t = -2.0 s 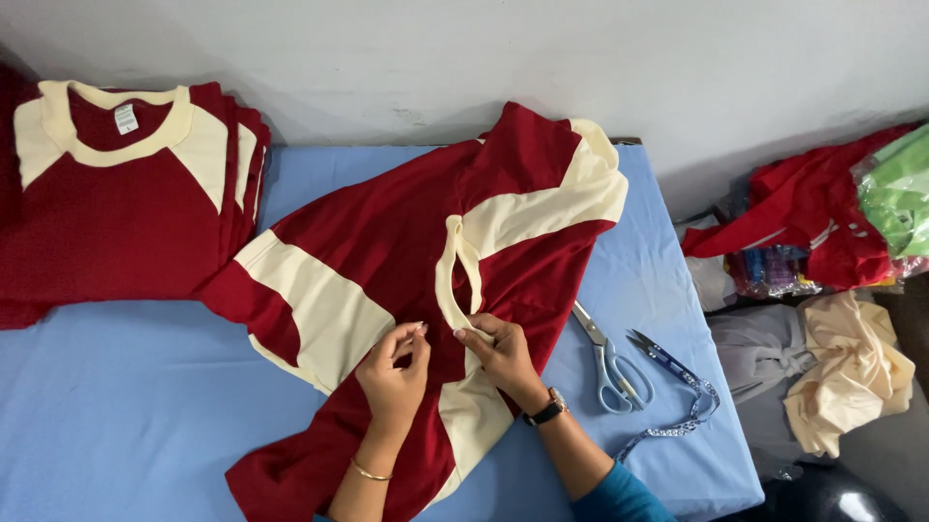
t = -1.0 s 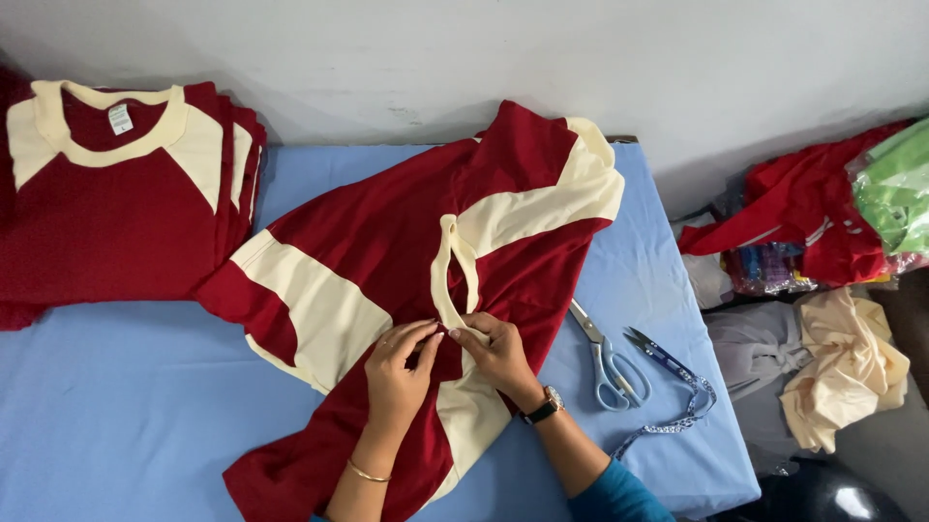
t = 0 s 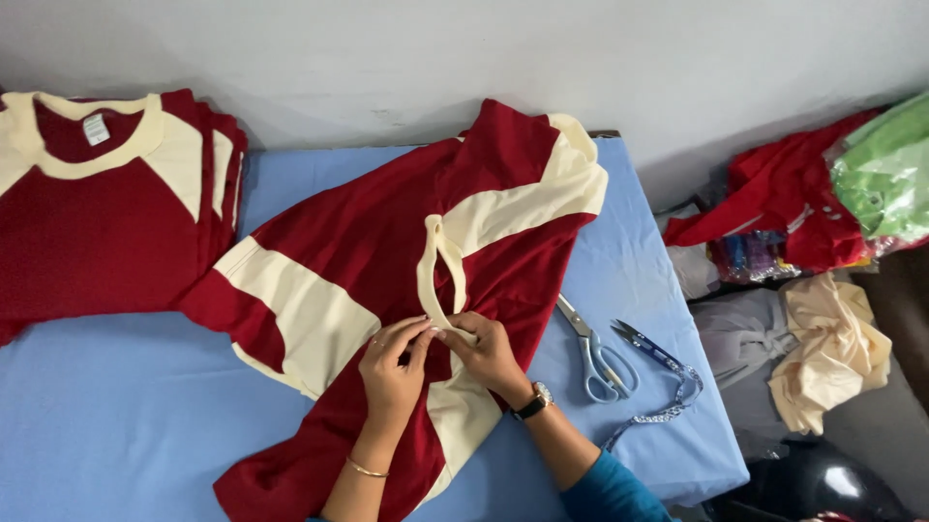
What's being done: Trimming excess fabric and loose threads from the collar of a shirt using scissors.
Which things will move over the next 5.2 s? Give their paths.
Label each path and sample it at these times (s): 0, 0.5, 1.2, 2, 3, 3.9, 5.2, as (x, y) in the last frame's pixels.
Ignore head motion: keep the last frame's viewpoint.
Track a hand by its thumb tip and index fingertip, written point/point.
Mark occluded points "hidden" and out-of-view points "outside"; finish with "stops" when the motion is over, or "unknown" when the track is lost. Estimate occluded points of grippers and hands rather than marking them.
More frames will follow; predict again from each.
dark thread snips on a lanyard: (643, 344) (643, 344) (605, 324) (443, 342) (442, 341) (482, 341) (493, 324)
left hand: (432, 328)/(428, 322) (417, 334)/(418, 328) (413, 337)/(415, 330) (415, 331)/(414, 331) (422, 336)/(420, 337) (387, 340)/(399, 337) (443, 331)/(439, 378)
right hand: (436, 333)/(434, 327) (599, 330)/(622, 302) (606, 343)/(612, 330) (447, 356)/(461, 346) (443, 352)/(460, 350) (459, 335)/(478, 329) (474, 329)/(495, 339)

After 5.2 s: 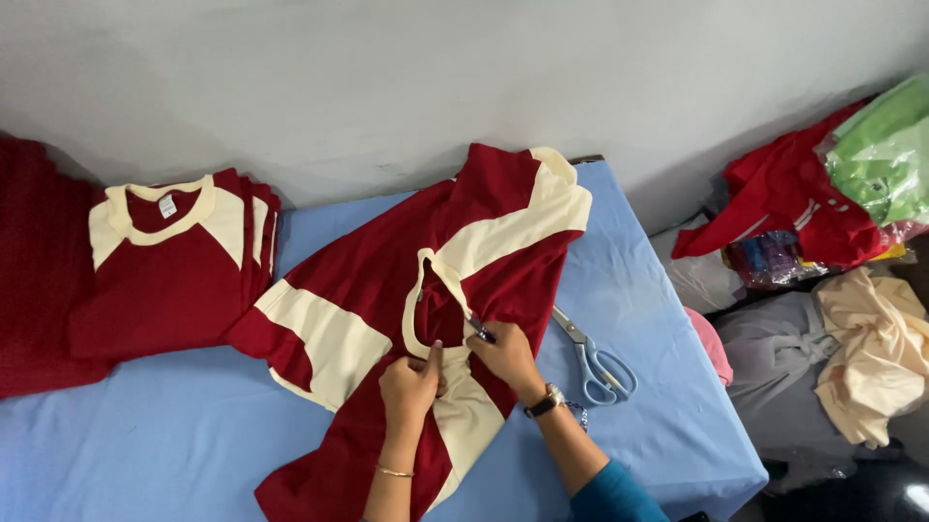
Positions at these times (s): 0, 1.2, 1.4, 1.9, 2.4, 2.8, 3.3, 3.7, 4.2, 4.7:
maroon and cream shirt: (421, 322) (418, 333) (417, 335) (419, 336) (410, 337) (407, 346) (413, 347) (415, 345) (411, 336) (409, 331)
dark thread snips on a lanyard: (480, 331) (495, 320) (509, 311) (493, 318) (515, 313) (445, 394) (426, 429) (429, 438) (468, 354) (480, 345)
left hand: (440, 342)/(440, 386) (399, 361)/(416, 354) (399, 361)/(418, 358) (410, 359)/(422, 368) (301, 519)/outside outside (434, 507)/(434, 500) (369, 500)/outside (359, 464)/(367, 455) (341, 462)/(351, 431)
right hand: (472, 341)/(491, 348) (456, 341)/(482, 333) (485, 321)/(509, 308) (471, 331)/(491, 309) (507, 301)/(494, 311) (424, 390)/(418, 395) (408, 469)/(401, 447) (406, 455)/(406, 451) (445, 363)/(448, 371) (455, 343)/(464, 355)

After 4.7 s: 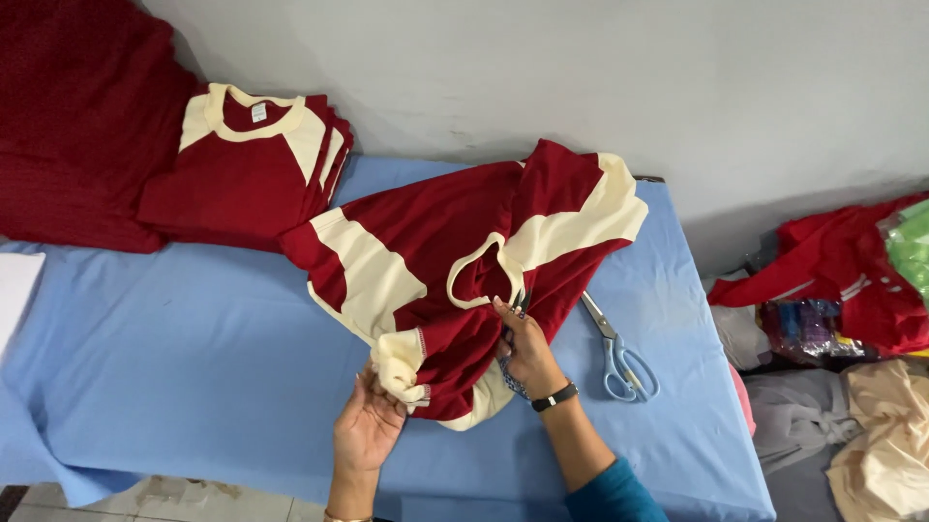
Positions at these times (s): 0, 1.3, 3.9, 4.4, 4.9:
maroon and cream shirt: (454, 280) (458, 278) (475, 267) (469, 267) (445, 289)
dark thread snips on a lanyard: (518, 310) (469, 341) hidden (630, 248) (608, 264)
left hand: (363, 379)/(379, 354) (335, 232)/(324, 216) unknown
right hand: (495, 303)/(500, 315) (449, 342)/(452, 345) (557, 419)/(576, 446) (622, 218)/(628, 237) (517, 360)/(513, 354)

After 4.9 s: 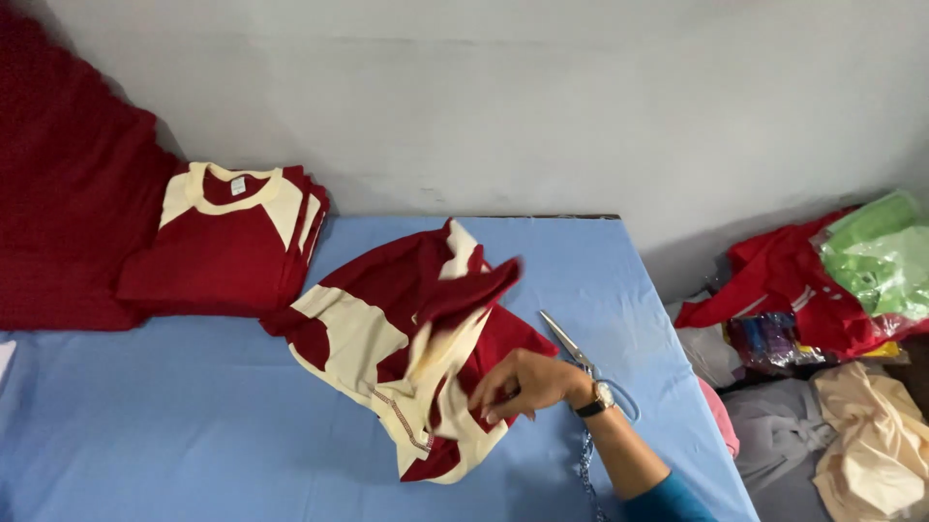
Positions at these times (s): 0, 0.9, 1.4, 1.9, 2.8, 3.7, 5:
dark thread snips on a lanyard: (571, 303) (517, 350) (536, 343) (540, 340) (560, 342) stops
left hand: (234, 478)/(217, 469) (340, 384)/(354, 386) (496, 367)/(496, 334) (464, 341)/(464, 353) (451, 348)/(459, 342) (452, 362)/(455, 348) (438, 356)/(430, 337)
right hand: (488, 409)/(483, 403) (489, 350)/(485, 361) (501, 343)/(515, 350) (510, 335)/(539, 358) (543, 330)/(536, 341) (546, 332)/(534, 326) (541, 323)/(540, 317)

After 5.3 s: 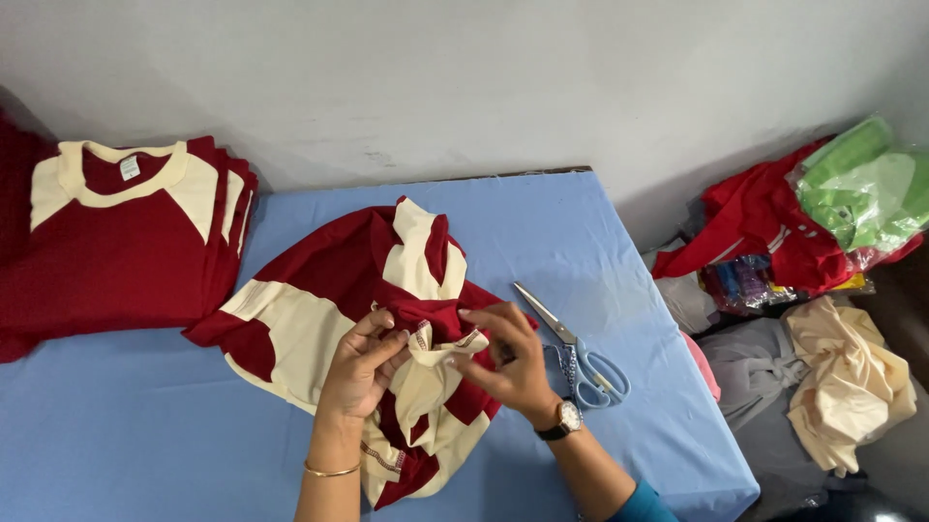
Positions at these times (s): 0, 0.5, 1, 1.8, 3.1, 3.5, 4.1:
maroon and cream shirt: (369, 341) (371, 341) (371, 338) (371, 336) (436, 296) (377, 321) (363, 354)
dark thread snips on a lanyard: (504, 351) (489, 369) (516, 339) (517, 329) (570, 347) (498, 322) (538, 460)
left hand: (401, 338)/(389, 329) (367, 320)/(359, 289) (340, 314)/(331, 282) (425, 440)/(407, 423) unknown
right hand: (453, 353)/(468, 321) (458, 346)/(463, 360) (477, 354)/(478, 346) (490, 321)/(499, 328) (567, 409)/(546, 349) (472, 333)/(475, 318) (531, 469)/(517, 434)

